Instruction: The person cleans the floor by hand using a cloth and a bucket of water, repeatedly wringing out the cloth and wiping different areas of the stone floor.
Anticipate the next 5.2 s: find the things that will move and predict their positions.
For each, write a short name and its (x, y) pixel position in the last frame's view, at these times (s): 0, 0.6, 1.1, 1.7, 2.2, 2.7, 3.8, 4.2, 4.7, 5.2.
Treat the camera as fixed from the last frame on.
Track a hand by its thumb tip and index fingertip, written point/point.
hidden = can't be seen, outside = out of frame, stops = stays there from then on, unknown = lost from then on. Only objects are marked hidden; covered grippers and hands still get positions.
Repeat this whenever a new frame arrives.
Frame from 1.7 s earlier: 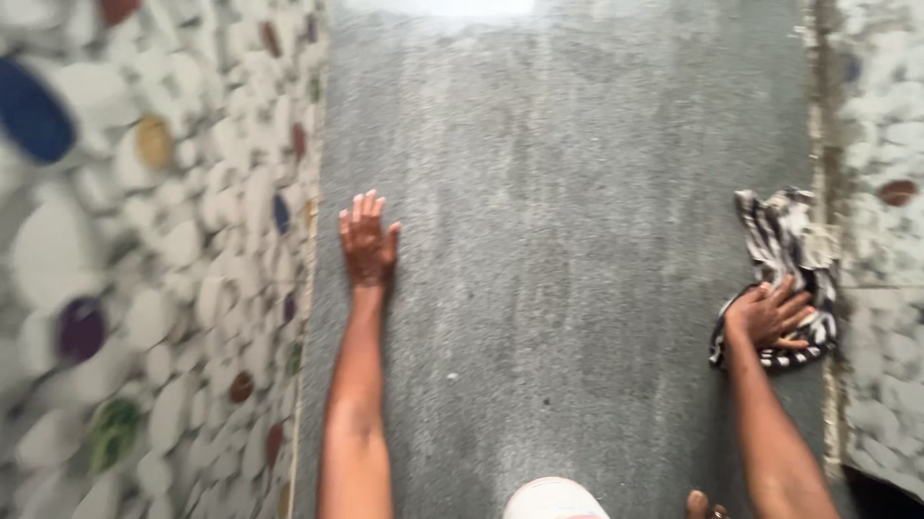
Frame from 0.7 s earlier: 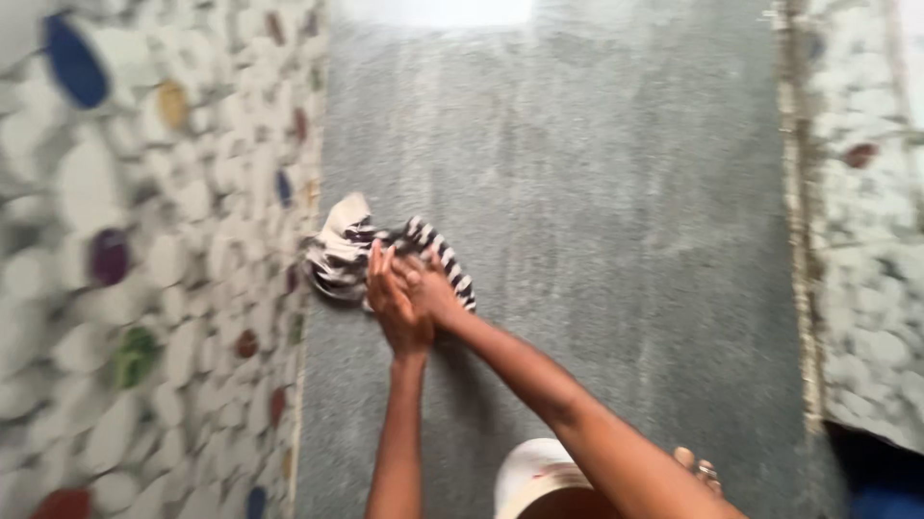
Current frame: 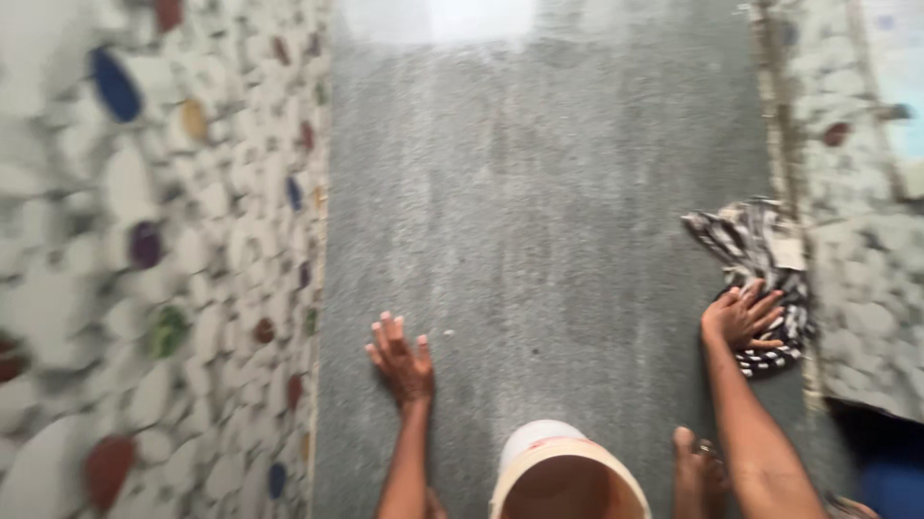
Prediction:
black-and-white striped cloth: (761, 281) (380, 313) (500, 270) (727, 361) (388, 398) (508, 216) (385, 154) (498, 94) (726, 88) (510, 48)
left hand: (422, 339)/(396, 320) (354, 350)/(324, 328) (459, 350)/(427, 318) (465, 352)/(430, 323) (342, 371)/(301, 352) (419, 311)/(380, 285) (427, 248)/(401, 227) (417, 249)/(393, 228) (418, 245)/(395, 223) (429, 241)/(407, 220)
right hand: (729, 279)/(753, 267) (355, 392)/(345, 366) (512, 301)/(516, 273) (677, 335)/(707, 333) (376, 439)/(363, 415) (510, 239)/(513, 218) (377, 210)/(363, 196) (508, 110)/(507, 95) (706, 124)/(727, 106) (461, 85)/(458, 61)

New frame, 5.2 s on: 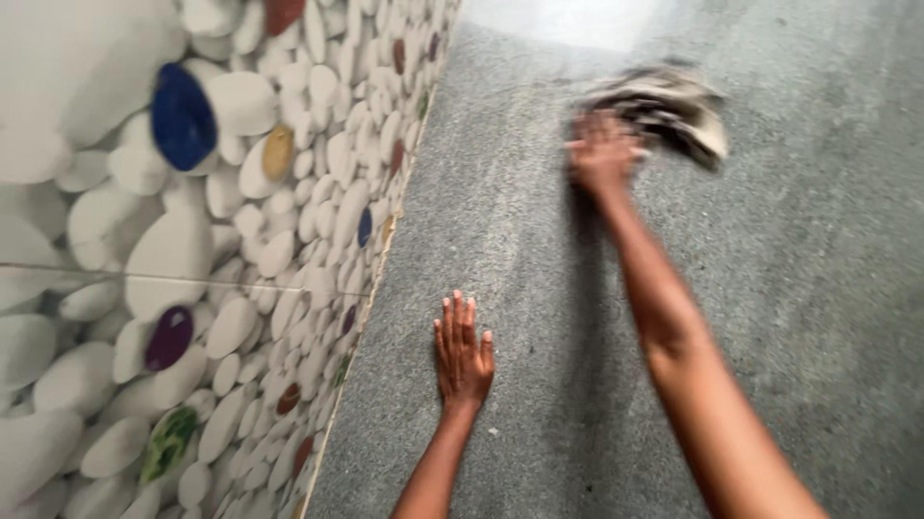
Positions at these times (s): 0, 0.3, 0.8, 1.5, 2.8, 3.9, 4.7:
black-and-white striped cloth: (653, 115) (442, 165) (863, 215) (575, 172) (770, 332) outside (481, 448)
left hand: (487, 331)/(469, 299) (474, 337)/(456, 306) (467, 336)/(453, 303) (466, 337)/(451, 304) (451, 329)/(435, 296) (493, 481)/(484, 432) outside/(292, 488)
right hand: (576, 140)/(582, 114) (419, 239)/(410, 211) (850, 262)/(881, 241) (497, 226)/(509, 191) (648, 324)/(669, 309) outside (392, 507)/(400, 462)

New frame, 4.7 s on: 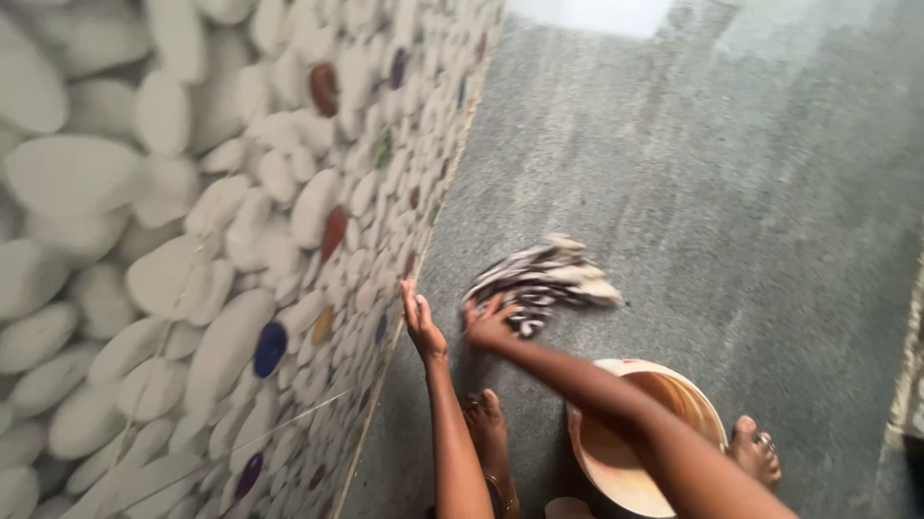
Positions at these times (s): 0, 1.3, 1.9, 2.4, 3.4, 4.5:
black-and-white striped cloth: (540, 285) (602, 245) (822, 371) (579, 322) (487, 277) (807, 316)
left hand: (417, 295)/(407, 280) (608, 316)/(604, 292) (611, 395)/(608, 357) (459, 324)/(441, 309) (451, 280)/(421, 265) (744, 322)/(773, 296)
right hand: (468, 330)/(473, 299) (636, 281)/(639, 257) (746, 383)/(756, 378) (507, 338)/(531, 301) (469, 307)/(461, 277) (802, 330)/(819, 308)

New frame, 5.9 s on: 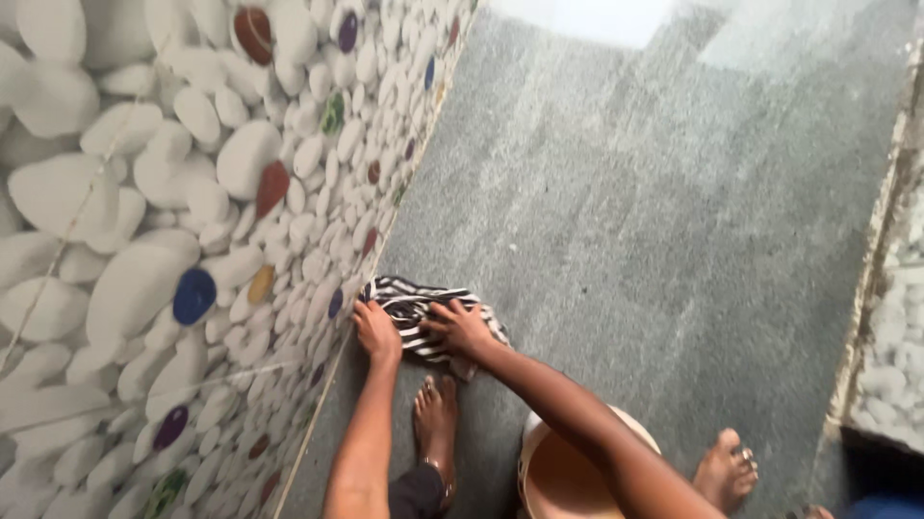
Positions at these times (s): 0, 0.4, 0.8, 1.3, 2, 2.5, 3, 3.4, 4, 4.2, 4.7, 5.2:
black-and-white striped cloth: (426, 320) (564, 202) (796, 268) (751, 382) (554, 324) (497, 352) outside outside (592, 440) (594, 444) (602, 456) (579, 435)
left hand: (375, 306)/(371, 302) (535, 251)/(535, 215) (622, 295)/(626, 256) (603, 355)/(590, 322) (484, 328)/(480, 319) (462, 321)/(484, 314) (596, 479)/(645, 443) outside/(651, 511) (606, 436)/(607, 429) (598, 426)/(595, 421) (590, 448)/(583, 447) (588, 434)/(582, 426)
right hand: (449, 351)/(425, 333) (589, 224)/(592, 192) (781, 308)/(817, 281) (705, 376)/(739, 367) (502, 337)/(503, 321) (558, 410)/(522, 379) outside outside/(639, 464) (581, 418)/(587, 412) (575, 420)/(573, 392) (613, 472)/(604, 447) (563, 449)/(571, 417)

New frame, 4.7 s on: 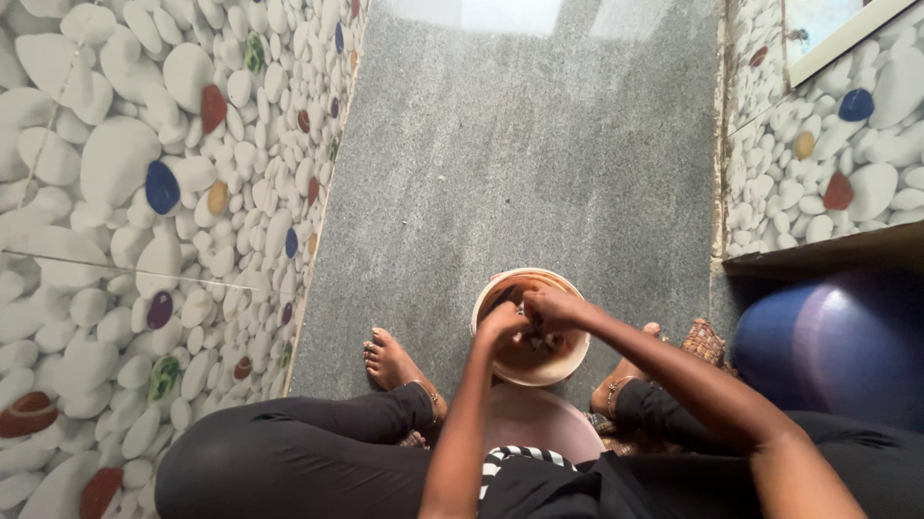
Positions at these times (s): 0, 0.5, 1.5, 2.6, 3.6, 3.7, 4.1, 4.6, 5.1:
black-and-white striped cloth: (531, 326) (513, 319) (532, 315) (524, 327) (532, 328) (532, 329) (518, 315) (523, 319) (538, 323)
left hand: (522, 325)/(517, 327) (518, 313)/(515, 313) (521, 316)/(534, 307) (531, 345)/(514, 329) (534, 322)/(550, 317) (549, 327)/(552, 334) (531, 329)/(531, 337) (527, 313)/(538, 320) (528, 317)/(554, 321)
right hand: (540, 331)/(530, 315) (502, 334)/(504, 307) (545, 289)/(549, 276) (507, 305)/(510, 298) (517, 293)/(510, 285) (515, 304)/(508, 295) (503, 304)/(504, 288) (540, 262)/(517, 295) (532, 299)/(531, 283)

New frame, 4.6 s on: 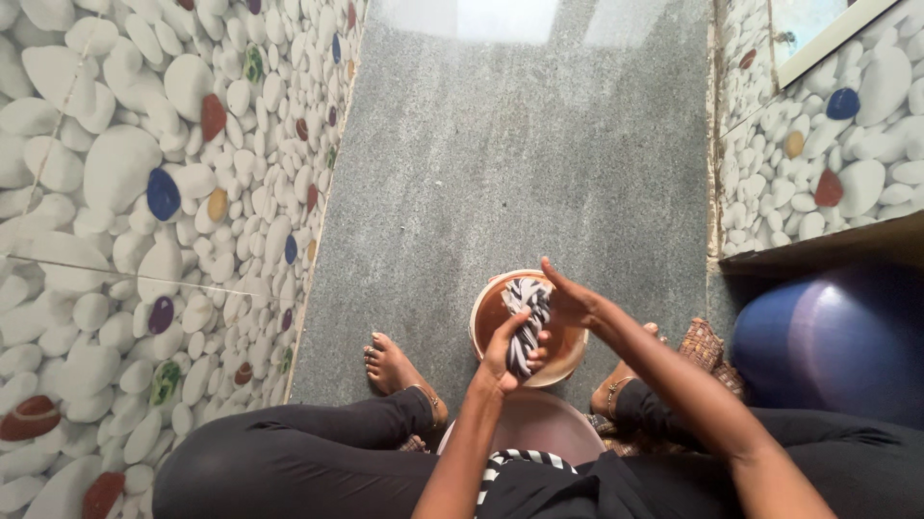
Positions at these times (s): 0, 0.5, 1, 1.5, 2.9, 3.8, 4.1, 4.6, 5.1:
black-and-white striped cloth: (525, 320) (541, 323) (527, 314) (527, 308) (538, 327) (552, 307) (556, 325) (547, 321) (527, 318)
left hand: (529, 314)/(541, 321) (530, 317)/(556, 321) (552, 335)/(552, 344) (551, 330)/(521, 316) (563, 337)/(558, 348) (564, 335)/(559, 333) (533, 343)/(573, 340) (567, 347)/(563, 349) (547, 327)/(544, 328)
right hand: (542, 263)/(520, 296) (534, 300)/(533, 284) (511, 312)/(516, 301) (515, 298)/(525, 288) (509, 288)/(508, 302) (570, 232)/(527, 277) (620, 291)/(574, 283) (530, 312)/(541, 299) (516, 307)/(517, 306)

